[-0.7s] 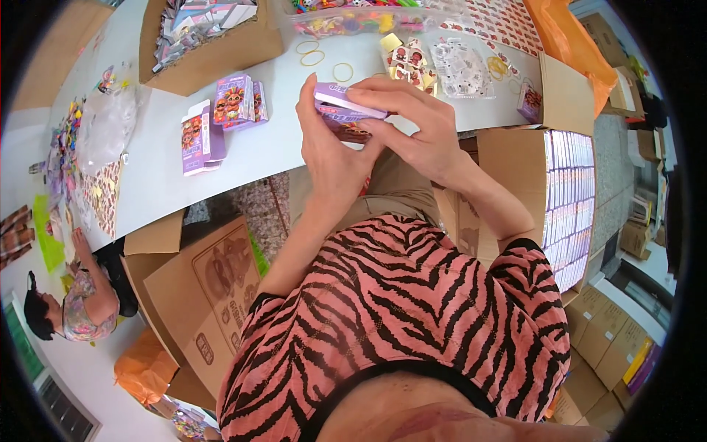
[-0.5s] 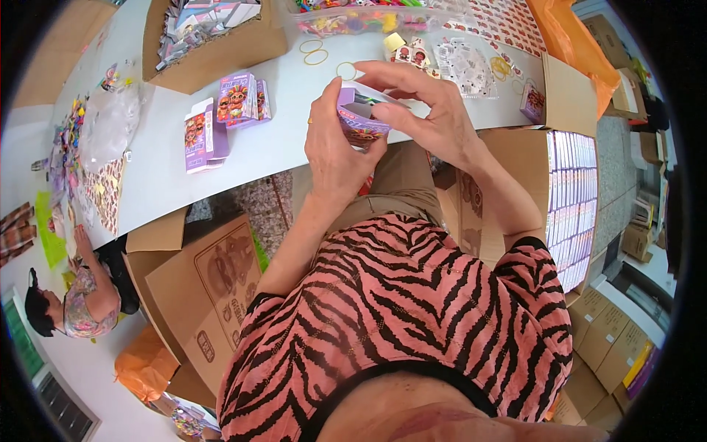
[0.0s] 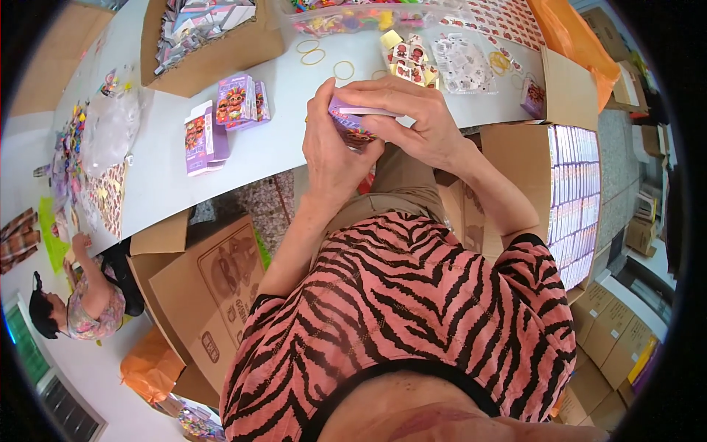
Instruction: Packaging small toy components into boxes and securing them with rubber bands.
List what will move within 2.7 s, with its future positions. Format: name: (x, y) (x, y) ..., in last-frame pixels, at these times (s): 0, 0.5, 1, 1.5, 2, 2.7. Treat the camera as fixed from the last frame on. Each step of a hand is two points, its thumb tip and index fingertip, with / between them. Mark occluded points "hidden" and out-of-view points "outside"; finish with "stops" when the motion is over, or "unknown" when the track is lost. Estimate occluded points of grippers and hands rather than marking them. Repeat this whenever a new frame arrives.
small purple toy box: (353, 119) (361, 117) (344, 127) (358, 155) (362, 194) (355, 217)
left hand: (374, 134)/(329, 82) (381, 129)/(333, 84) (376, 138)/(312, 96) (371, 154)/(331, 128) (371, 188)/(347, 170) (348, 193)/(346, 184)
right hand: (368, 119)/(344, 95) (369, 99)/(355, 88) (365, 119)/(344, 107) (372, 135)/(360, 116) (371, 176)/(359, 161) (363, 202)/(350, 161)

